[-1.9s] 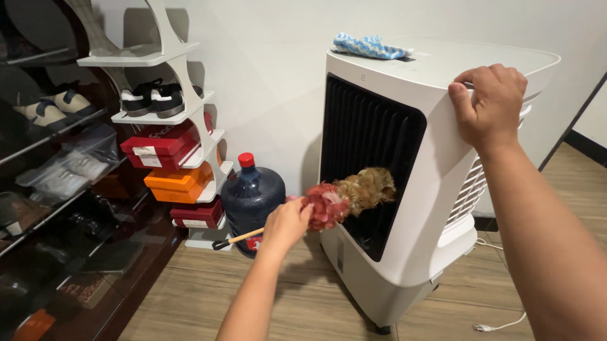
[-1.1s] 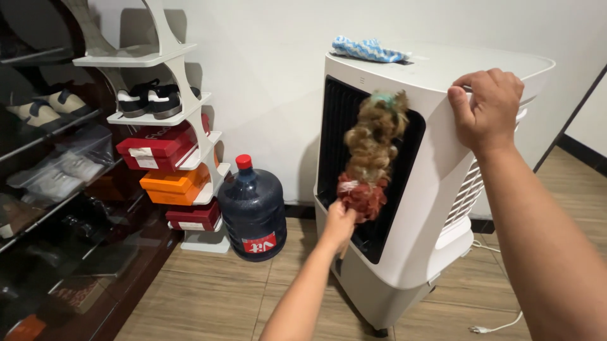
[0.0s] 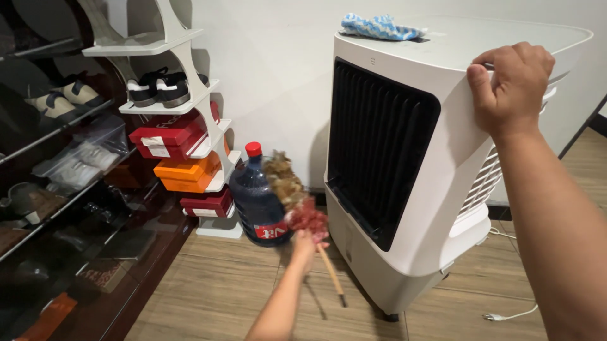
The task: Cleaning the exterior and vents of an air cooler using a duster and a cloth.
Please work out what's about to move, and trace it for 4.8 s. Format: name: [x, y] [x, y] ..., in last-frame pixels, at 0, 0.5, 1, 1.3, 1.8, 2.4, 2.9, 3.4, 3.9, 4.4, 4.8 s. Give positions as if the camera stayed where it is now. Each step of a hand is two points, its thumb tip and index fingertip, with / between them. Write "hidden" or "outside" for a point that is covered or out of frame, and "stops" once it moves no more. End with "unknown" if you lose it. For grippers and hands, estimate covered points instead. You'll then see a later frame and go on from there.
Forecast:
brown and red feather duster: [297, 204] [340, 180] [388, 165] [388, 166] [387, 165] [390, 172] [352, 250] [297, 194] [378, 164] [374, 193] [382, 163]
left hand: [309, 227]/[316, 225] [345, 210]/[353, 213] [381, 193]/[384, 193] [379, 196]/[385, 193] [369, 195]/[372, 188] [377, 198]/[384, 197] [337, 257]/[344, 262] [285, 227]/[295, 218] [368, 186]/[375, 192] [360, 219]/[363, 219] [370, 184]/[377, 188]

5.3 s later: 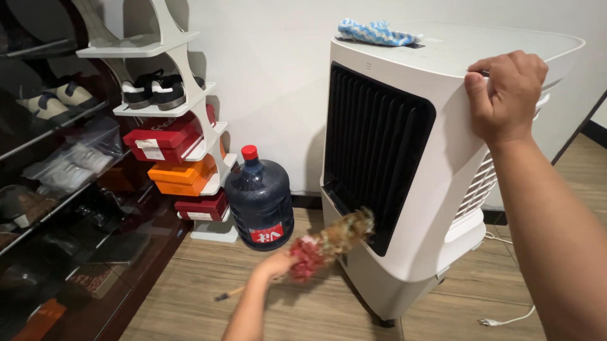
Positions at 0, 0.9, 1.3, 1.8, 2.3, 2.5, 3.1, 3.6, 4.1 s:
brown and red feather duster: [321, 249] [365, 158] [360, 193] [364, 175] [308, 242] [276, 197] [356, 158] [366, 160] [368, 165]
left hand: [302, 258]/[307, 262] [355, 184]/[364, 182] [347, 220]/[349, 217] [351, 201]/[351, 200] [288, 252]/[293, 256] [266, 222]/[275, 222] [344, 185]/[348, 185] [352, 191]/[356, 192] [355, 194]/[358, 193]

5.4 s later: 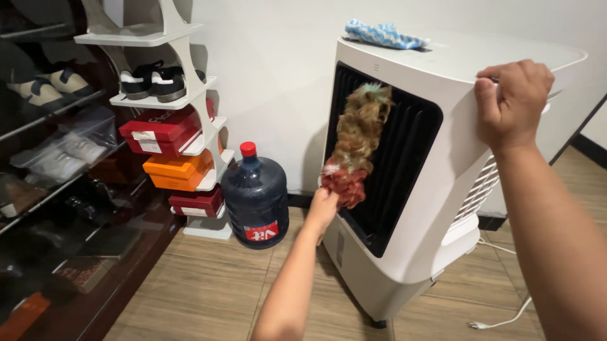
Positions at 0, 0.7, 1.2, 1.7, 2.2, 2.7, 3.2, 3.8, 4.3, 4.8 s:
brown and red feather duster: [352, 158] [356, 163] [344, 153] [354, 165] [345, 163] [362, 159] [364, 160] [336, 219] [285, 181] [356, 151]
left hand: [340, 185]/[345, 195] [344, 194]/[340, 184] [324, 186]/[321, 174] [339, 195]/[336, 190] [333, 182]/[343, 182] [348, 178]/[351, 185] [352, 180]/[360, 184] [321, 227]/[326, 232] [275, 206]/[274, 210] [344, 171]/[352, 173]

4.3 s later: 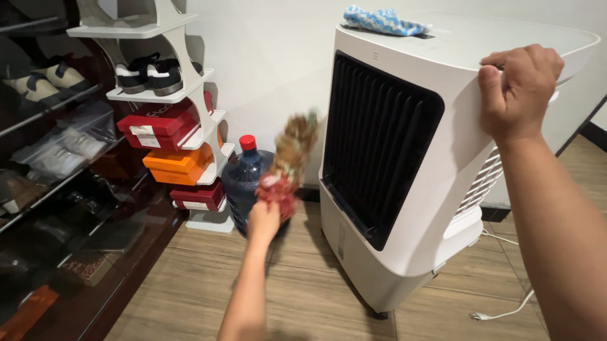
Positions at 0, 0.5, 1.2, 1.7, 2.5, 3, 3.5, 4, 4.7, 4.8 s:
brown and red feather duster: [285, 174] [357, 143] [353, 158] [312, 222] [348, 138] [340, 175] [329, 204] [310, 216] [338, 142] [342, 137]
left hand: [274, 200]/[274, 204] [345, 164]/[354, 166] [339, 177]/[344, 185] [296, 230]/[287, 233] [336, 160]/[341, 167] [326, 193]/[333, 197] [315, 210]/[316, 213] [296, 224]/[290, 225] [326, 167]/[331, 169] [331, 158]/[332, 163]

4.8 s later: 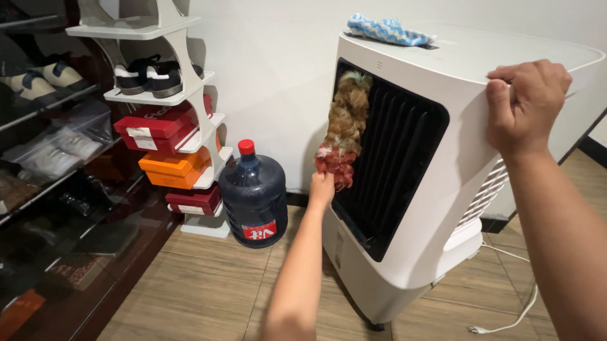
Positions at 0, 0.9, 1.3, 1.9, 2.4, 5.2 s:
brown and red feather duster: [342, 144] [343, 151] [314, 216] [290, 188] [336, 219] [312, 196]
left hand: [331, 165]/[332, 169] [332, 170]/[337, 178] [300, 222]/[296, 227] [280, 202]/[277, 209] [320, 213]/[316, 216] [319, 226]/[325, 225]

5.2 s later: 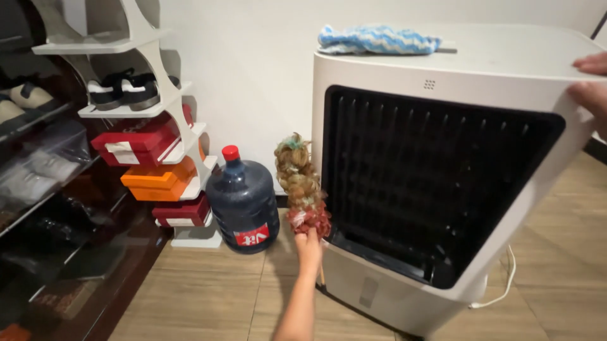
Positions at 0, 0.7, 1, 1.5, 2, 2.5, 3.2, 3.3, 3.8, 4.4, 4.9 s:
brown and red feather duster: [304, 197] [351, 190] [362, 174] [352, 194] [347, 220] [307, 265] [335, 180] [329, 198] [340, 180] [308, 263] [308, 186]
left hand: [314, 226]/[320, 224] [346, 221]/[353, 224] [360, 208]/[362, 213] [346, 223]/[347, 230] [338, 247]/[335, 256] [288, 280]/[284, 285] [326, 208]/[325, 214] [319, 223]/[320, 224] [333, 211]/[331, 218] [292, 272]/[293, 281] [296, 216]/[295, 226]

